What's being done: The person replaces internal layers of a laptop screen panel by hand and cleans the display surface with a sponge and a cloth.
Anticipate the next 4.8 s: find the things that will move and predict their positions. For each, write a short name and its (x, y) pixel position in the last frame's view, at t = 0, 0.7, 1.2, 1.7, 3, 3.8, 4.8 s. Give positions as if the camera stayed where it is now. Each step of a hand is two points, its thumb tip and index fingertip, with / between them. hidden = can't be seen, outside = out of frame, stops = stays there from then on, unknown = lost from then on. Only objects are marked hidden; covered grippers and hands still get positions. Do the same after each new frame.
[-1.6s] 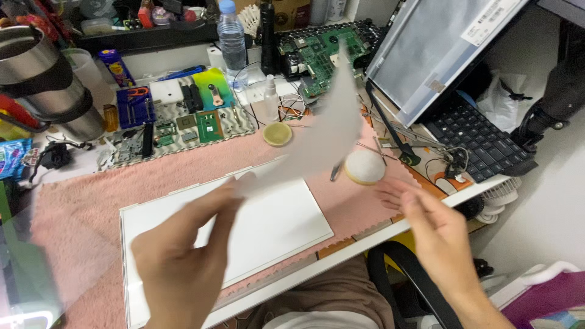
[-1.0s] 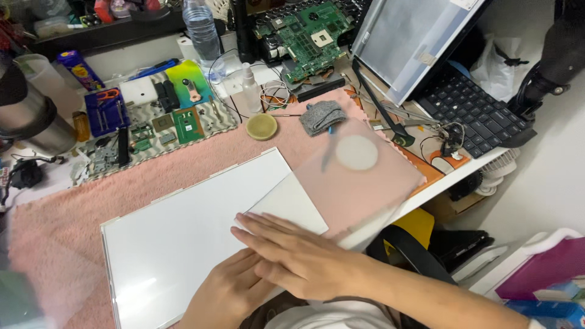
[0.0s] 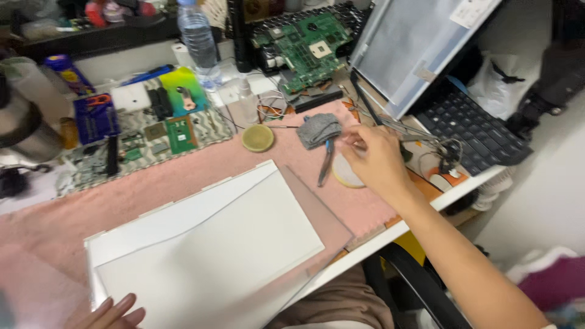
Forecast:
frosted diffuser sheet: (267, 248) (232, 248) (235, 217) stops
grey cloth: (319, 130) (312, 130) (311, 116) (338, 160) (327, 156) (344, 167) (346, 169)
right hand: (339, 146)/(342, 132) (319, 143)/(307, 119) (322, 121)/(316, 109) (348, 148)/(338, 145) (347, 167)/(358, 145) (355, 168)/(347, 156) (357, 184)/(353, 147)

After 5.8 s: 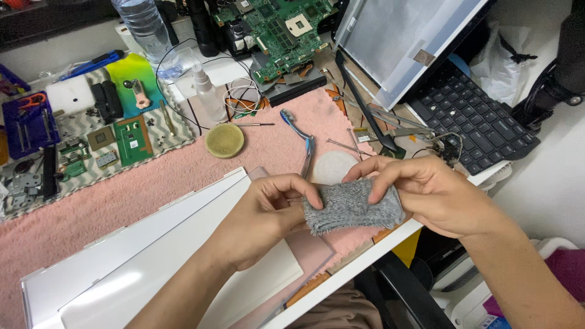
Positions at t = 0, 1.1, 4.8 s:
grey cloth: (353, 207) (252, 107) (258, 103)
small metal screwdriver: (347, 147) (347, 147) (200, 143)
left hand: (321, 204)/(320, 206) (171, 203)/(168, 190) unknown
right hand: (381, 195)/(372, 205) (276, 98)/(270, 89) (214, 140)/(204, 130)

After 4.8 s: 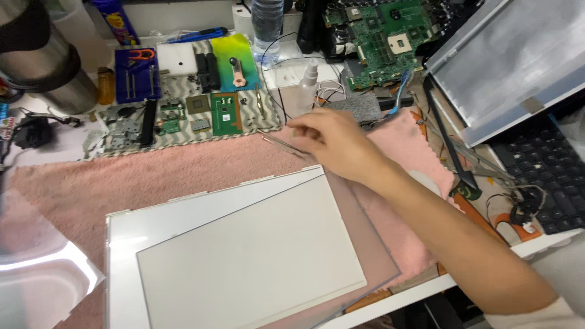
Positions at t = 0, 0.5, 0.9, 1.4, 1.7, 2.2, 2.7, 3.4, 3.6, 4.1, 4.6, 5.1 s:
frosted diffuser sheet: (261, 254) (261, 254) (261, 254) (253, 294) outside (234, 306) (207, 267) (212, 296) (203, 301) (181, 298) (197, 288) (186, 287)
pink towel: (224, 169) (233, 167) (210, 174) (230, 162) stops
right hand: (298, 142)/(290, 130) (460, 226)/(465, 229) (469, 240)/(478, 246) (359, 225)/(367, 186) (354, 227)/(368, 185) (371, 215)/(365, 209) (384, 194)/(384, 186) (367, 207)/(353, 194) (357, 205)/(354, 188) (366, 199)/(364, 175) (368, 196)/(364, 182) (358, 202)/(355, 181)

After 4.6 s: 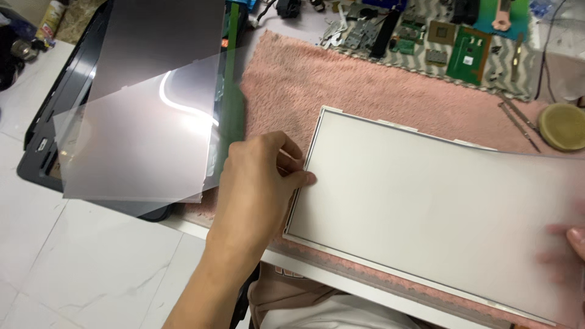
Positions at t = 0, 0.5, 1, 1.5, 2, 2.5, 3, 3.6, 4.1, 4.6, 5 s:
frosted diffuser sheet: (439, 215) (437, 210) (428, 209) (425, 209) (418, 209) (397, 204) (392, 197) (387, 195) (387, 194) (389, 195) (379, 192)
left hand: (310, 184)/(300, 167) (312, 180)/(304, 172) (314, 179)/(305, 173) (315, 176)/(304, 172) (371, 169)/(357, 165) (404, 196)/(398, 146) (431, 194)/(474, 167) (489, 205)/(491, 168) (492, 201)/(490, 158) (487, 188)/(472, 165) (482, 185)/(491, 158)
right hand: (568, 231)/(566, 212) (560, 231)/(564, 205) (554, 228)/(558, 207) (545, 229)/(551, 207) (547, 233)/(557, 208) (546, 229)/(563, 194) (545, 226)/(554, 194) (542, 225)/(553, 193) (545, 226)/(552, 193) (559, 231)/(558, 195) (549, 230)/(538, 211)

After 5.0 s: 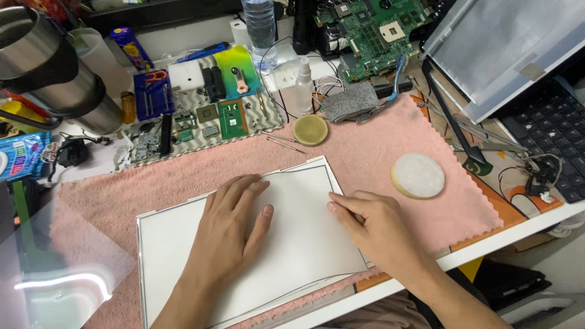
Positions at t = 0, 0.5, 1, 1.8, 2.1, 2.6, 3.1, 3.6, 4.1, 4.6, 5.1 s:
left hand: (268, 209)/(268, 186) (282, 224)/(273, 180) (287, 231)/(275, 186) (293, 237)/(277, 186) (293, 236)/(277, 185) (292, 236)/(277, 187) (293, 235)/(279, 191) (294, 236)/(279, 192) (292, 234)/(278, 191) (296, 242)/(282, 189) (343, 253)/(317, 179)
right hand: (333, 207)/(328, 196) (328, 204)/(325, 185) (344, 211)/(338, 192) (363, 241)/(346, 210) (369, 253)/(342, 197) (365, 252)/(340, 208) (365, 252)/(349, 222) (351, 248)/(356, 234) (340, 239)/(326, 206) (350, 228)/(336, 201) (370, 228)/(357, 200)

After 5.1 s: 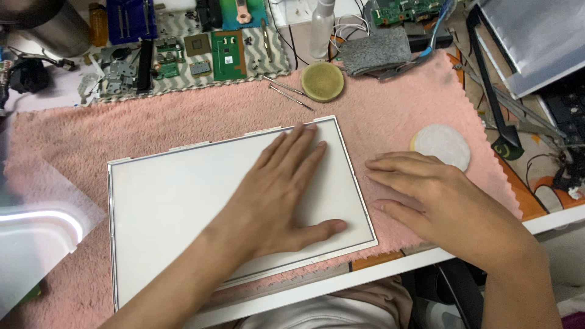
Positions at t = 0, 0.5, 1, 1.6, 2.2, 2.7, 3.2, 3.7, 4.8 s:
frosted diffuser sheet: (238, 208) (237, 214) (234, 213) (220, 226) stops
clear glossy film sheet: (41, 233) (41, 233) (41, 233) (41, 233) (73, 205) (88, 187) (72, 188) (262, 165) (328, 114)
left hand: (345, 230)/(325, 143) (364, 209)/(336, 134) (282, 181)/(246, 132) (178, 185)/(137, 146) outside outside outside outside (398, 214)/(437, 175)
right hand: (378, 205)/(368, 172) (371, 191)/(355, 162) (318, 196)/(299, 157) (267, 192)/(242, 164) (86, 170)/(97, 143) (101, 171)/(100, 155) (89, 192)/(95, 169) (355, 162)/(346, 143) (468, 160)/(448, 139)

